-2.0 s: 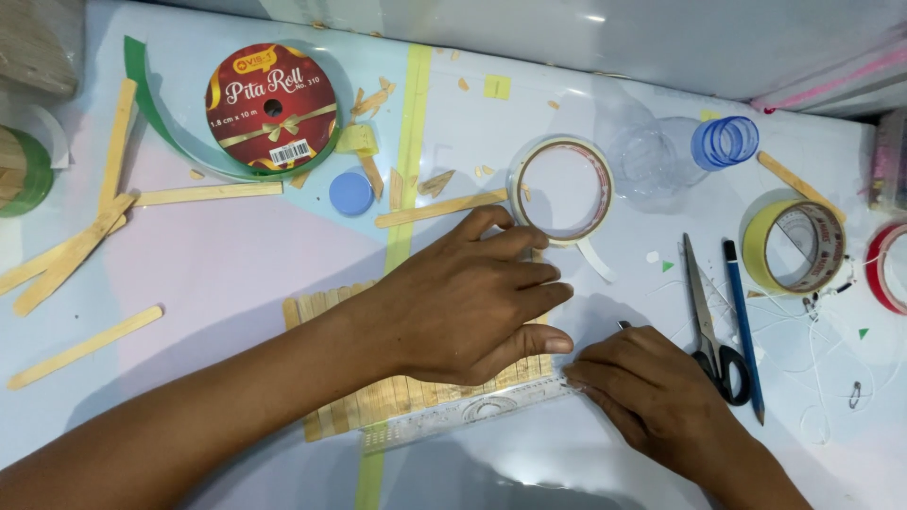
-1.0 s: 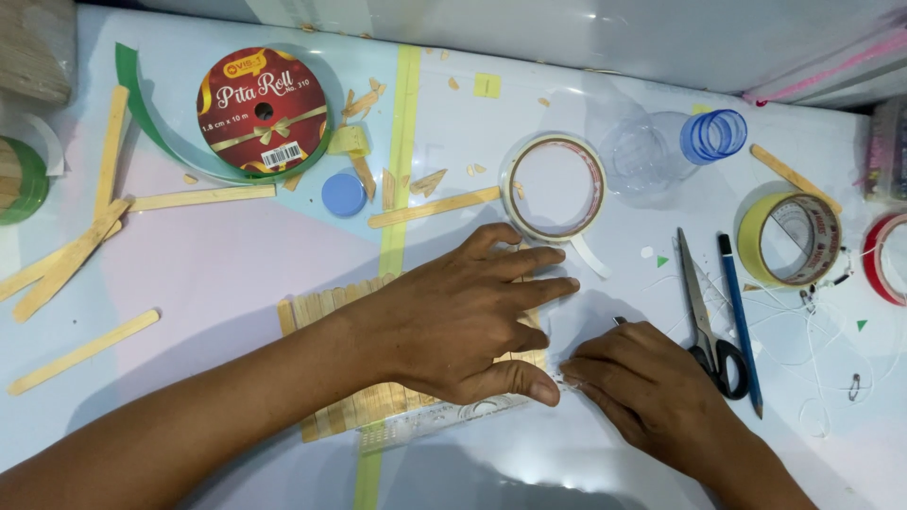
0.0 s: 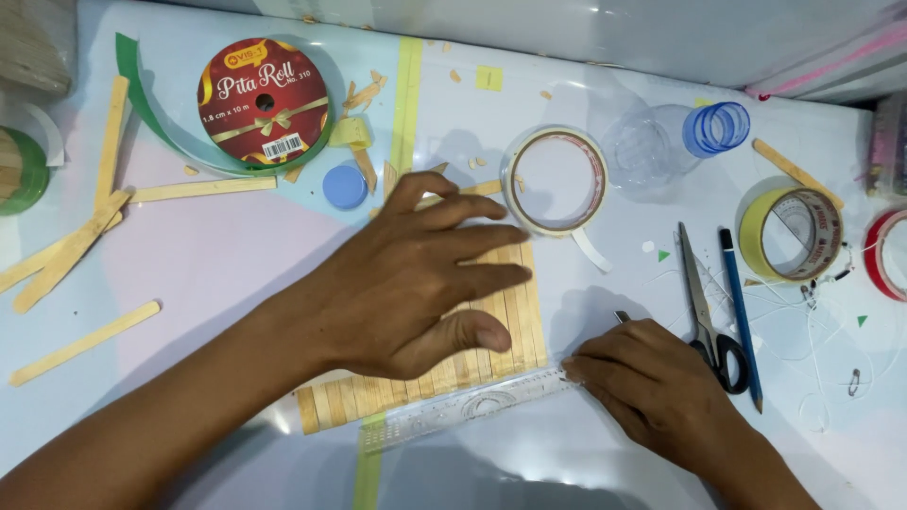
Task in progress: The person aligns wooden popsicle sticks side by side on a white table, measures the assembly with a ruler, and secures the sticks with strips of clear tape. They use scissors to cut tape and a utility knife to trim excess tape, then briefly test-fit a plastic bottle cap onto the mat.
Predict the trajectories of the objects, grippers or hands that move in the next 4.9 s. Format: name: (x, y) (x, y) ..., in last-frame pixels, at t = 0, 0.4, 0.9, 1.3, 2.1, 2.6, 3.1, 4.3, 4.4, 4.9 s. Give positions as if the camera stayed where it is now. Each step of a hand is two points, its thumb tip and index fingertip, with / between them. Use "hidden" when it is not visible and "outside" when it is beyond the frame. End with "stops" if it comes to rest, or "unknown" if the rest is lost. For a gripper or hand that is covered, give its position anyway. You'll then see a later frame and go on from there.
left hand: (507, 338)/(521, 280) (483, 304)/(496, 244) (488, 305)/(499, 247) (490, 311)/(501, 251) (485, 308)/(492, 255) (485, 309)/(489, 261) (492, 309)/(502, 257) (507, 295)/(511, 248) (510, 293)/(514, 247) (516, 296)/(514, 257)

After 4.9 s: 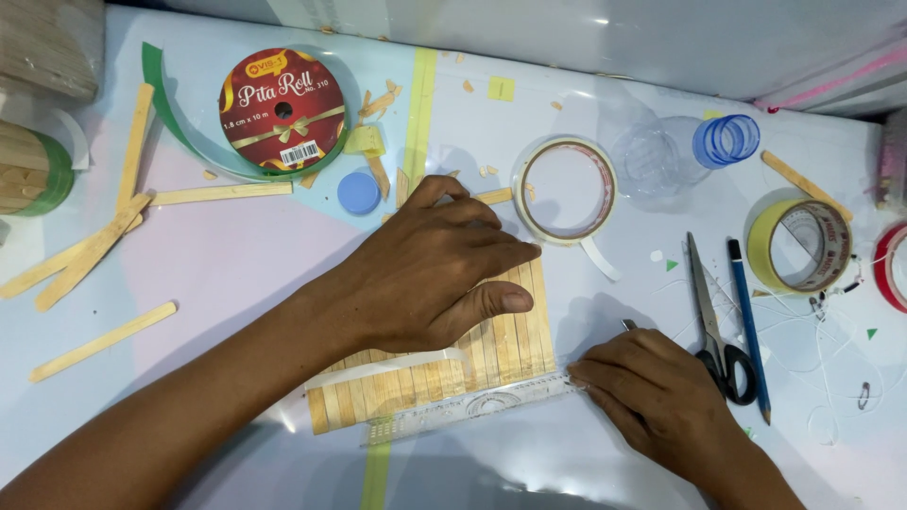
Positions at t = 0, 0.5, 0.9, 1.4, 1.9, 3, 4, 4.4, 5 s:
clear plastic ruler: (479, 405) (480, 406) (480, 406) (482, 404) (482, 405) (485, 408) (499, 440) (505, 496) outside
left hand: (527, 302)/(525, 264) (539, 302)/(535, 263) (562, 332)/(535, 296) (575, 351)/(527, 323) (572, 357)/(545, 322) (582, 388)/(586, 344) (541, 313)/(559, 281) (494, 320)/(534, 282) (243, 390)/(367, 289)
right hand: (582, 382)/(574, 369) (583, 382)/(574, 369) (580, 382)/(573, 368) (581, 381)/(572, 366) (581, 381)/(573, 367) (582, 381)/(575, 368) (605, 398)/(589, 385) (602, 468)/(590, 457) (685, 350)/(689, 335)

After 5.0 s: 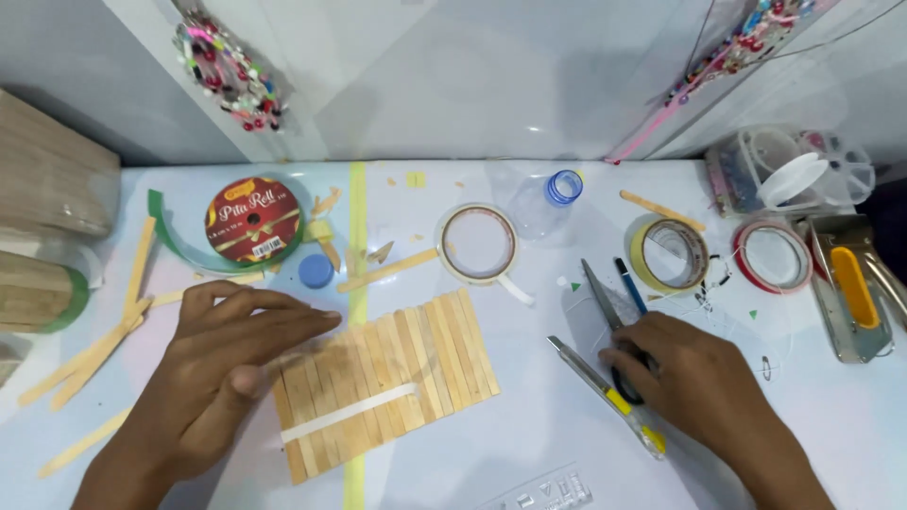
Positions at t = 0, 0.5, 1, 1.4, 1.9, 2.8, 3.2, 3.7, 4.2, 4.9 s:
white tape roll: (478, 242) (478, 242) (479, 237) (488, 272) (614, 371) (633, 246) (563, 273) (682, 186) (575, 244) (593, 316)
left hand: (246, 370)/(330, 325) (256, 303)/(264, 281) (390, 295)/(400, 267) (447, 313)/(458, 291) (572, 414)/(578, 394) (531, 264)/(545, 234) (508, 261)/(504, 241) (567, 299)/(556, 296) (472, 244)/(497, 213) (502, 325)/(502, 321)
right hand: (608, 360)/(613, 348) (528, 309)/(519, 289) (481, 280)/(474, 274) (473, 321)/(471, 311) (634, 383)/(609, 347) (625, 325)/(635, 306) (570, 328)/(551, 341) (628, 251)/(645, 244) (567, 312)/(581, 292) (540, 304)/(551, 290)

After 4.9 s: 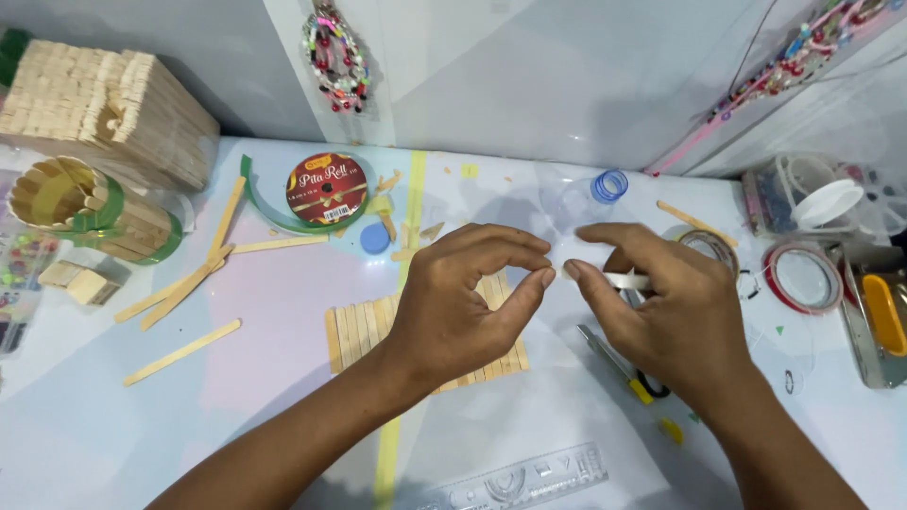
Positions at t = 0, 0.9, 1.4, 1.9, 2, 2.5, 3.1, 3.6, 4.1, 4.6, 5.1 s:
white tape roll: (624, 280) (602, 310) (590, 312) (592, 295) (594, 287) (598, 283) (579, 276) (555, 264) (562, 248) (587, 264) (597, 266)
black-handled scissors: (649, 375) (649, 375) (649, 375) (649, 375) (649, 375) (649, 375) (657, 333) (689, 345) (619, 388) (607, 344) (599, 347)
left hand: (548, 272)/(548, 268) (511, 302)/(509, 297) (509, 315)/(505, 323) (525, 301)/(518, 317) (526, 300)/(524, 310) (522, 303)/(522, 309) (531, 289)/(518, 299) (507, 278)/(502, 286) (518, 267)/(513, 275) (540, 298)/(534, 305) (536, 315)/(526, 317)
right hand: (576, 266)/(589, 253) (555, 312)/(557, 312) (547, 307)/(550, 310) (551, 291)/(545, 291) (563, 287)/(546, 280) (580, 285)/(572, 246) (660, 381)/(673, 347) (698, 375)/(684, 337) (639, 453)/(591, 411) (638, 392)/(567, 366) (619, 400)/(564, 365)

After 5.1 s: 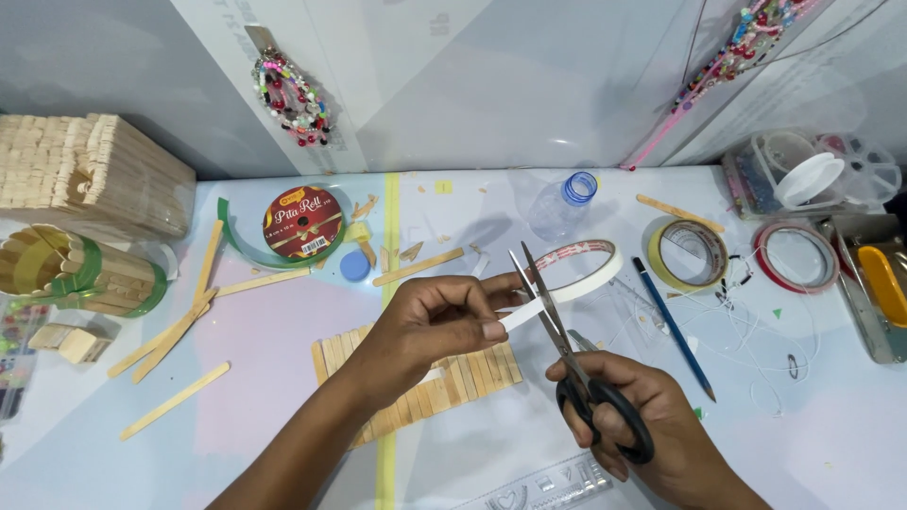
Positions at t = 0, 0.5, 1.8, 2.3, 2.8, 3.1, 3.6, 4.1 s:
white tape roll: (572, 271) (576, 264) (600, 304) stops
black-handled scissors: (570, 357) (574, 355) (726, 327) stops
cut strip of white tape: hidden (527, 311) (595, 342) (535, 347) (511, 350) (499, 348) (491, 351) (485, 353)
left hand: (500, 332)/(491, 335) (502, 326)/(497, 331) (575, 337)/(571, 352) (514, 338)/(509, 361) (465, 317)/(486, 328) (441, 317)/(452, 310) (443, 323)/(456, 309) (444, 326)/(459, 297)
right hand: (597, 409)/(547, 375) (598, 413)/(558, 371) (725, 356)/(728, 350) (562, 346)/(561, 345) (542, 346)/(546, 353) (523, 345)/(524, 351) (519, 348)/(514, 355) (511, 347)/(508, 354)

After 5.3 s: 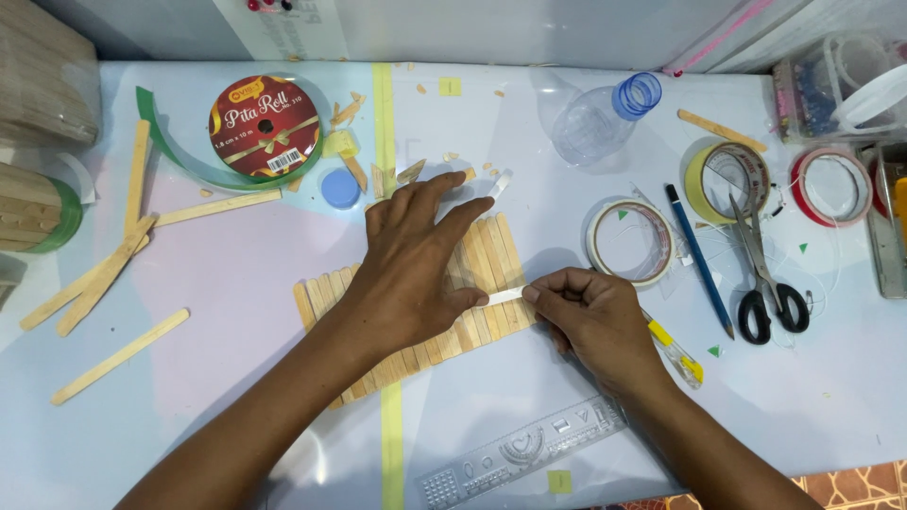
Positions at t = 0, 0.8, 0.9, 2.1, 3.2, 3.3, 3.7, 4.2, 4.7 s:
left hand: (476, 300)/(487, 208) (472, 302)/(483, 239) (475, 302)/(479, 268) (474, 301)/(483, 263) (475, 301)/(496, 255) (473, 300)/(498, 252) (474, 301)/(493, 272) (472, 301)/(487, 280) (473, 301)/(488, 280)

